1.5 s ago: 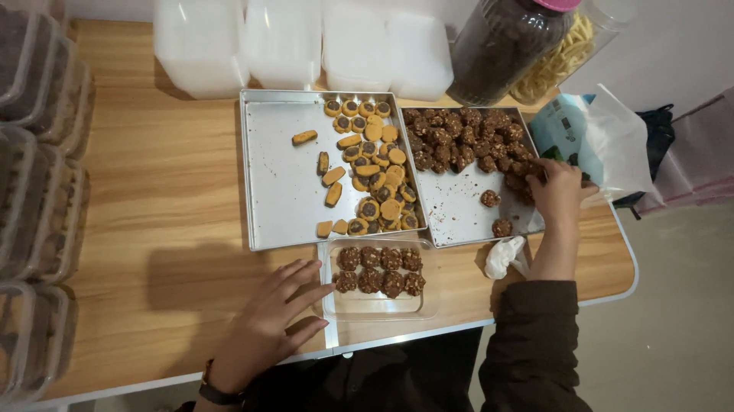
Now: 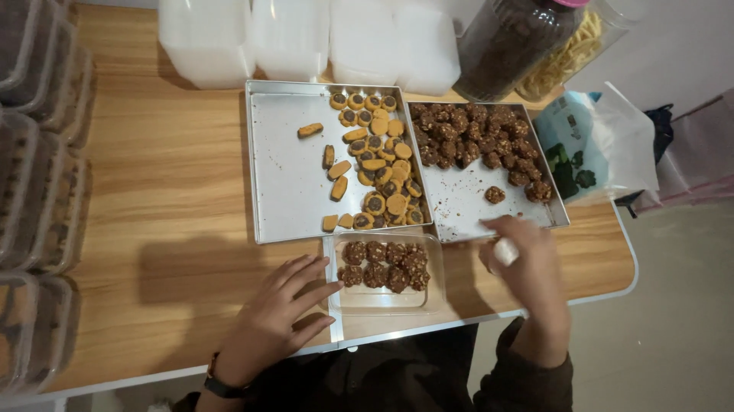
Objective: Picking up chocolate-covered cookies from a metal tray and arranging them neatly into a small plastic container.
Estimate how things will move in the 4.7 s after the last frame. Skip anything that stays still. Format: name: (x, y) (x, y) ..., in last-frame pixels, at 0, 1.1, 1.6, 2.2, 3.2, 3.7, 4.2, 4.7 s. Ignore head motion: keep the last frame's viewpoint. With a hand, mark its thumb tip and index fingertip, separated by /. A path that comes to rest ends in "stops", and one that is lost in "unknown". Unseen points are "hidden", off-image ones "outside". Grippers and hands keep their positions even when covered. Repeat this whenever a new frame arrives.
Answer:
chocolate nut cookie: hidden (544, 193) (515, 209) (405, 289) (402, 292) (419, 285) stops
left hand: (333, 318)/(340, 284) (335, 317)/(342, 283) (332, 314)/(339, 284) (333, 315)/(341, 283) (330, 316)/(337, 285) (361, 334)/(354, 292) (397, 324)/(397, 289) (379, 318)/(364, 282)
right hand: (481, 246)/(479, 226) (541, 196)/(546, 185) (515, 213)/(513, 200) (417, 307)/(411, 303) (417, 308)/(402, 287) (467, 279)/(468, 261) (455, 273)/(455, 247) (447, 274)/(448, 248)

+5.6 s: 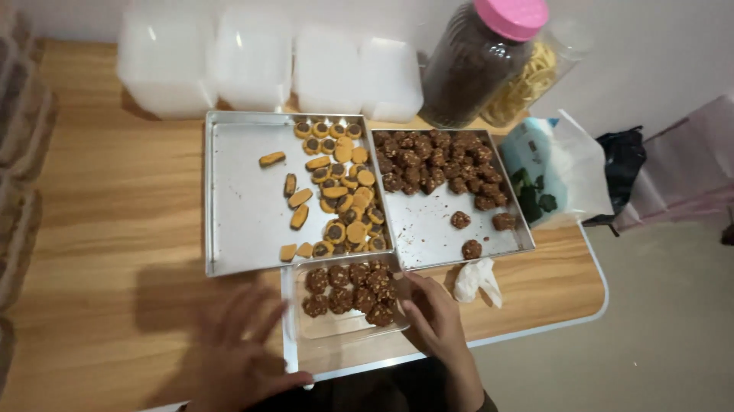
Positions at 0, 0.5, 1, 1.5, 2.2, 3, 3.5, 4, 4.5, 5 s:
chocolate nut cookie: (460, 220) (460, 220) (463, 220) (368, 313) (353, 317) (352, 324) stops
left hand: (312, 383)/(286, 346) (233, 360)/(208, 288) (239, 351)/(221, 288) (239, 355)/(226, 292) (241, 357)/(239, 300) (238, 362)/(240, 301) (244, 358)/(245, 302) stops
right hand: (404, 303)/(406, 275) (481, 234)/(473, 220) (463, 231)/(461, 210) (371, 322)/(369, 318) (357, 322)/(351, 300) (367, 327)/(360, 319) (354, 335)/(346, 328) (365, 327)/(354, 316) (382, 294)/(372, 272) (387, 302)/(389, 289)

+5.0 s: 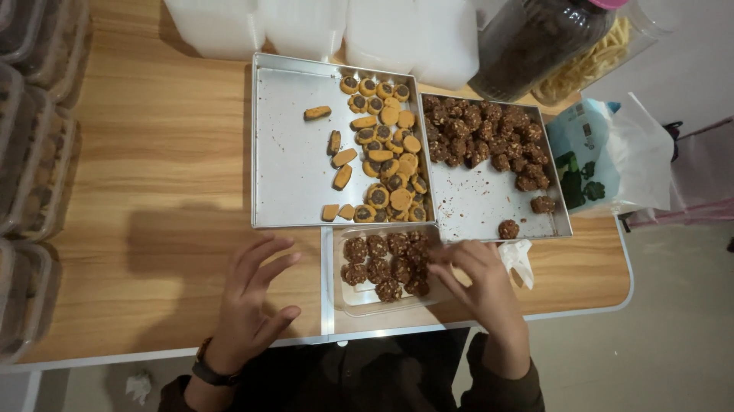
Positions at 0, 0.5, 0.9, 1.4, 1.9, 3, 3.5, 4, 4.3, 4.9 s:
crumpled white tissue: (517, 259) (517, 259) (517, 259) (517, 259) (501, 252) (498, 263) (498, 263) (498, 263) (498, 263) (492, 261)
chocolate nut cookie: (434, 254) (404, 278) (405, 269) stops
chocolate nut cookie: (508, 229) (508, 229) (508, 229) (508, 229) (508, 229) (510, 225) (366, 295) (363, 296) stops
left hand: (295, 309)/(296, 257) (301, 302)/(302, 258) (301, 296)/(304, 255) (296, 285)/(298, 266) (293, 286)/(293, 270) (302, 282)/(300, 268) (306, 283)/(306, 271) stops
right hand: (429, 272)/(431, 260) (394, 321)/(384, 296) (392, 310)/(379, 276) (410, 285)/(434, 294) (491, 267)/(491, 258) (503, 223)/(519, 221) (372, 311)/(362, 301) (372, 302)/(364, 292) (364, 302)/(360, 299) (498, 285)/(498, 266)

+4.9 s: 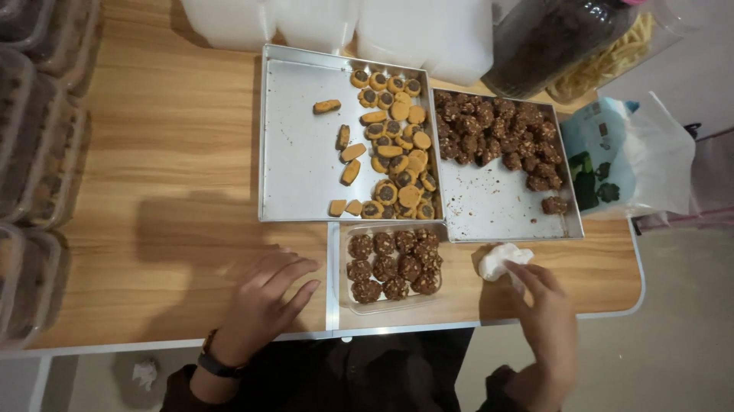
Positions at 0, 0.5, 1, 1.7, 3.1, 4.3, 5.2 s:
crumpled white tissue: (502, 261) (500, 255) (504, 251) (528, 260) stops
chocolate nut cookie: (554, 205) (554, 205) (554, 205) (559, 203) (545, 207) (408, 257) (404, 253)
left hand: (315, 281)/(315, 267) (311, 277)/(310, 264) (308, 276)/(310, 262) (320, 276)/(320, 268) (321, 274)/(321, 264) (330, 285)/(330, 273) (329, 285)/(330, 275)
right hand: (508, 285)/(508, 266) (495, 272)/(504, 250) (500, 260)/(497, 255) (574, 215)/(571, 199) (540, 207)/(553, 199) (407, 273)/(406, 245) (429, 258)/(428, 236)

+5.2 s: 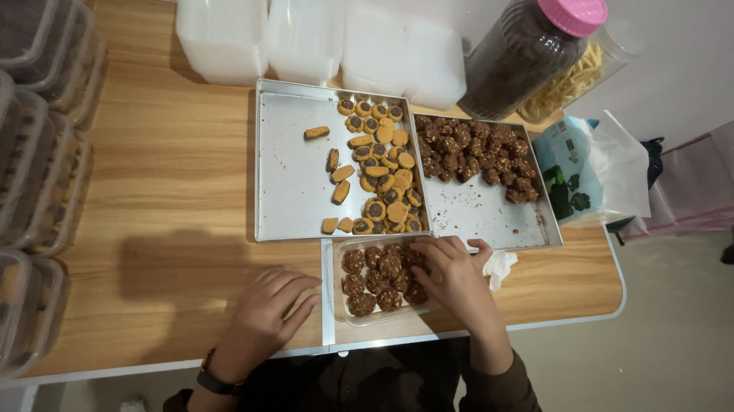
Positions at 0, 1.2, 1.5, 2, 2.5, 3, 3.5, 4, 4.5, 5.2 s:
chocolate nut cookie: (515, 195) (515, 195) (515, 195) (515, 195) (522, 193) (476, 257) (434, 283) (435, 282) (429, 282) (426, 284)
right hand: (414, 269)/(411, 248) (394, 277)/(393, 255) (393, 280)/(393, 255) (536, 199)/(534, 198) (520, 198)/(526, 187) (469, 266)/(459, 256) (443, 283)/(436, 274) (435, 297)/(432, 269) (426, 296)/(435, 275) (436, 289)/(445, 286)

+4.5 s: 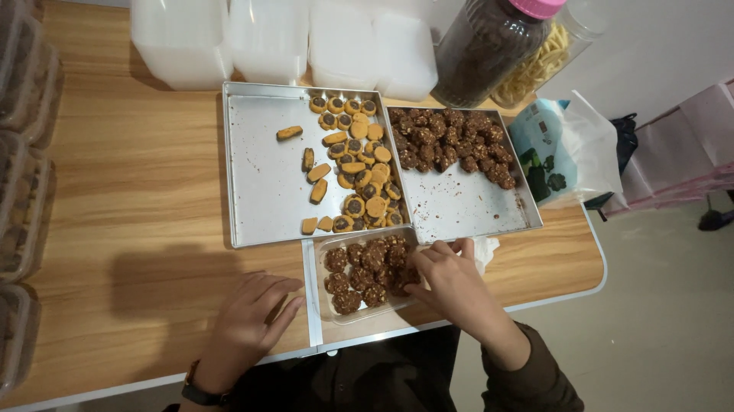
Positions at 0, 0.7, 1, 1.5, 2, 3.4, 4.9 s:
crumpled white tissue: (485, 250) (485, 250) (460, 255) (458, 251) (472, 252) (472, 252) hidden
chocolate nut cookie: (497, 173) (497, 173) (497, 173) (497, 173) (497, 173) (389, 280) (385, 278)
right hand: (408, 290)/(415, 269) (416, 283)/(424, 279) (469, 270)/(472, 256) (461, 258)/(457, 261) (498, 179)/(507, 169) (393, 295)/(383, 278) (424, 248)/(428, 238)

